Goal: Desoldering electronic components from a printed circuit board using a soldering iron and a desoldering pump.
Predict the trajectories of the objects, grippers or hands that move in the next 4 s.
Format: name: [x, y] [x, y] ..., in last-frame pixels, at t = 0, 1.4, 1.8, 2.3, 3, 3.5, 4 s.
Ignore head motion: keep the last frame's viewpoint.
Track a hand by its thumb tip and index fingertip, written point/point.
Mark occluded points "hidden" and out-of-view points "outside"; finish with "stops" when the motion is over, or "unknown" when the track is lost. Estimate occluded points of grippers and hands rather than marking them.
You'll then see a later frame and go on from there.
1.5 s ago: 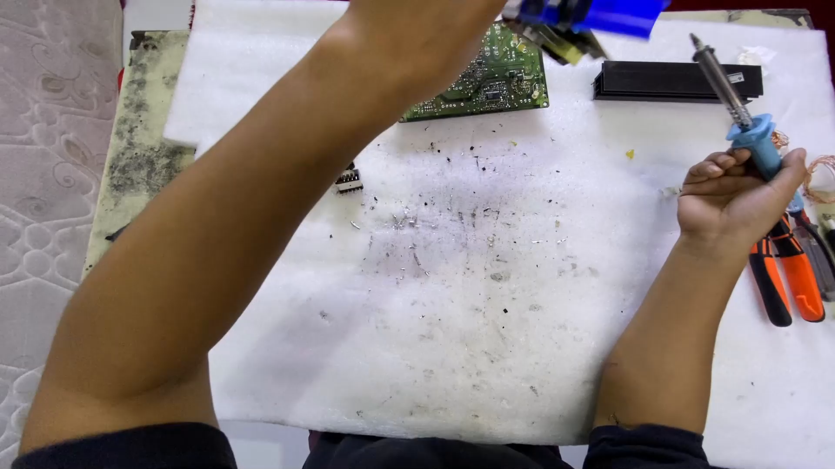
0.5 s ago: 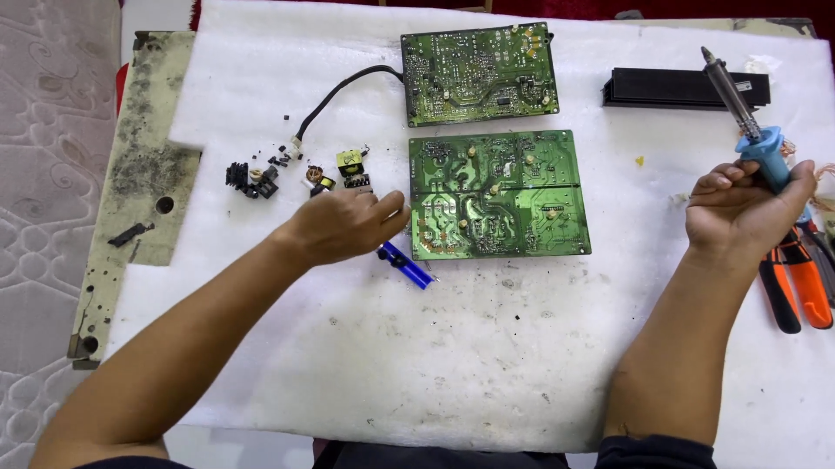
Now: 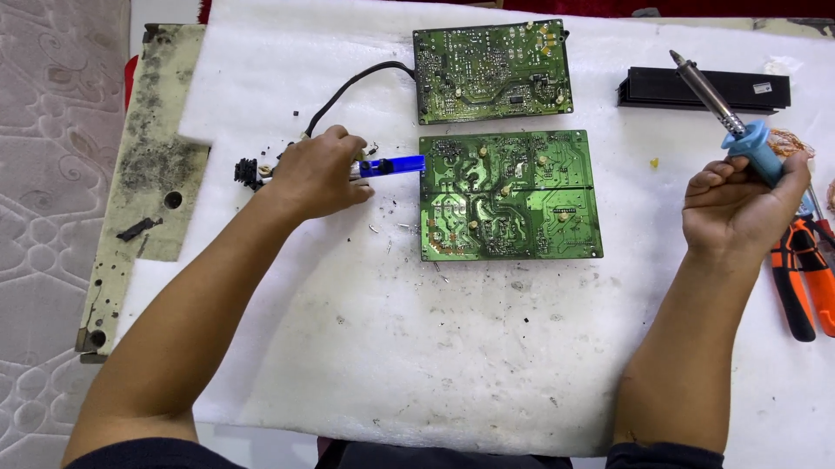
soldering iron with light blue handle: [748, 139] [624, 132] [672, 135] [627, 160] [755, 150] [771, 150] [725, 145]
blue and silver desoldering pump: [372, 168] [382, 123] [384, 78] [401, 97] [468, 126] [432, 101] [434, 103]
green circuit board with black cross lines: [509, 195] [479, 168] [480, 166] [480, 166] [492, 138] [503, 128] [507, 128]
left hand: [374, 197]/[358, 156] [403, 143]/[384, 135] [397, 87]/[407, 70] [412, 114]/[427, 97] [481, 183]/[456, 86] [480, 161]/[428, 58] [483, 167]/[432, 62]
right hand: [803, 154]/[747, 163] [685, 134]/[644, 141] [747, 105]/[694, 130] [687, 122]/[649, 146] [772, 146]/[761, 147] [780, 155]/[767, 163] [784, 134]/[740, 156]

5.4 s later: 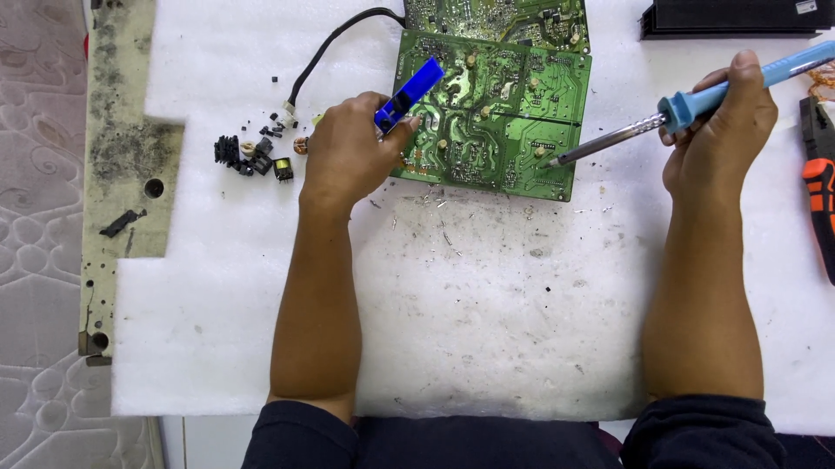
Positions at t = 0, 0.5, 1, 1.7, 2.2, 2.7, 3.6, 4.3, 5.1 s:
soldering iron with light blue handle: [677, 112] [657, 117] [654, 118] [654, 119] [654, 121] [659, 131] [665, 177] [658, 155] [657, 157]
blue and silver desoldering pump: [389, 116] [340, 37] [414, 84] [433, 95] [435, 97] [435, 95] [416, 88] [472, 56] [451, 94]
left hand: [418, 121]/[392, 113] [360, 54]/[369, 55] [437, 91]/[448, 67] [459, 101]/[466, 82] [461, 102]/[467, 83] [462, 102]/[467, 84] [443, 95]/[449, 79] [499, 68]/[508, 45] [477, 103]/[487, 81]
right hand: [748, 55]/[702, 92] [725, 59]/[684, 96] [721, 62]/[679, 99] [722, 62]/[681, 99] [720, 63]/[679, 99] [722, 74]/[707, 102] [729, 144]/[701, 174] [707, 113]/[681, 143] [710, 116]/[678, 143]

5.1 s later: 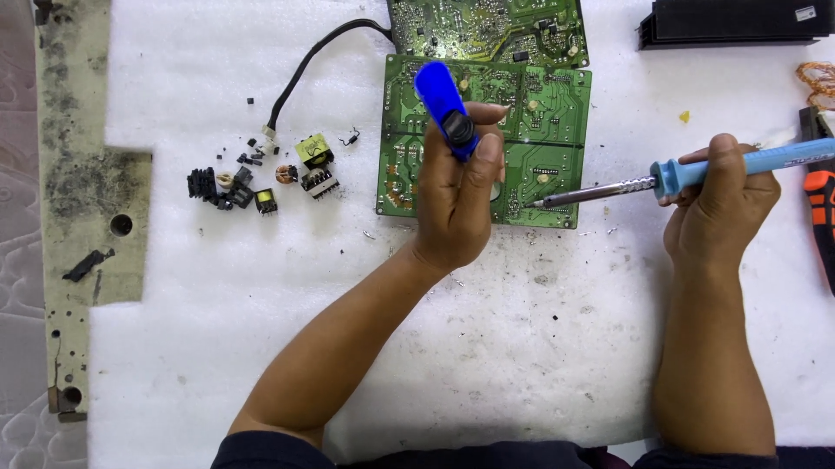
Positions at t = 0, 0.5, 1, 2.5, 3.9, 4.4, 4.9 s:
soldering iron with light blue handle: [667, 179] [667, 181] [672, 203] [675, 197] [649, 251] [630, 264] [671, 215]
blue and silver desoldering pump: [459, 134] [464, 150] [462, 155] [468, 165] stops
left hand: [489, 145]/[498, 119] [493, 161]/[502, 137] [493, 167]/[498, 143] [495, 176]/[499, 146] stops
right hand: [722, 137]/[688, 163] [722, 140]/[685, 167] [735, 171]/[710, 190] [733, 162]/[718, 188] [713, 240]/[705, 252] [686, 260]/[683, 269] [739, 188]/[705, 224]

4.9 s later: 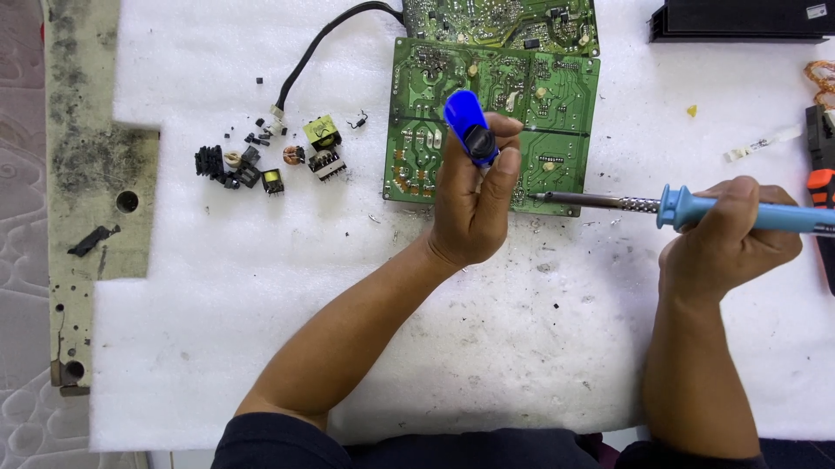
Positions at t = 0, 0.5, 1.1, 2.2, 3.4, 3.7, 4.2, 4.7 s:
soldering iron with light blue handle: [675, 207] [686, 185] [675, 192] [666, 218] [673, 202] [672, 211] [674, 200] [675, 189]
blue and silver desoldering pump: [480, 146] [474, 136] [478, 138] [473, 113] [477, 130] [479, 130] [478, 136] [471, 125]
left hand: [507, 157]/[510, 129] [505, 150]/[510, 123] [508, 152]/[514, 125] [505, 126]/[516, 101] [509, 142]/[516, 122] [508, 142]/[517, 124] [510, 147]/[517, 127] [497, 138]/[513, 122]
right hand: [743, 181]/[707, 217] [750, 150]/[708, 183] [737, 160]/[704, 186] [726, 203]/[709, 211] [734, 175]/[710, 197] [731, 191]/[712, 208] [737, 173]/[715, 198] [735, 158]/[712, 187]

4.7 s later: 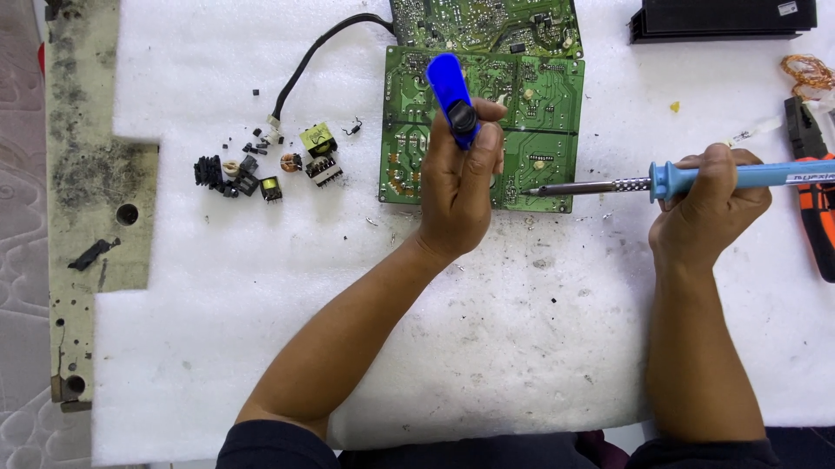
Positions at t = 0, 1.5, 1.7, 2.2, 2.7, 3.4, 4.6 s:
soldering iron with light blue handle: [663, 181] [664, 190] [663, 185] [657, 211] [657, 208] [658, 206] [710, 174]
blue and silver desoldering pump: [462, 122] [470, 124] [471, 125] [472, 125] [459, 116] [459, 116] [515, 124]
left hand: [488, 133]/[502, 118] [493, 135]/[506, 117] [496, 139]/[508, 121] [498, 137]/[509, 120] [491, 126]/[500, 101] [488, 125]/[501, 102] [544, 147]/[556, 122]
right hand: [718, 148]/[698, 177] [716, 161]/[699, 184] [718, 162]/[694, 183] [719, 189]/[703, 204] [715, 190]/[701, 202] [718, 186]/[701, 199] [781, 151]/[742, 176]

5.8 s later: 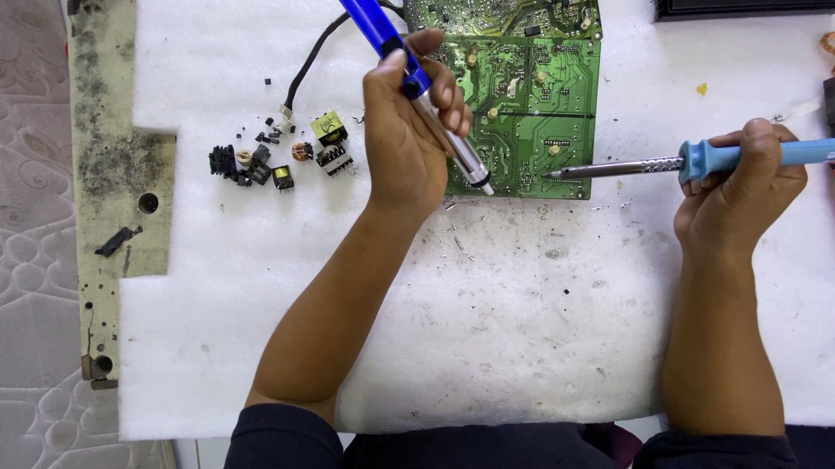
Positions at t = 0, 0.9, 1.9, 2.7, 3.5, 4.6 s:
soldering iron with light blue handle: [694, 162] [688, 164] [689, 179] [650, 192] [641, 234] [643, 243]
blue and silver desoldering pump: [410, 76] [406, 68] [448, 84] [464, 93] [464, 100] [467, 105]
left hand: [405, 62]/[439, 44] [429, 66]/[432, 38] [480, 95]/[476, 69] [494, 104]/[491, 67] [492, 110]/[494, 88] [496, 114]/[498, 85]
right hand: [756, 124]/[723, 154] [746, 127]/[716, 157] [750, 151]/[725, 174] [697, 156]/[696, 185] [682, 219]/[692, 252] [676, 233]/[690, 257]

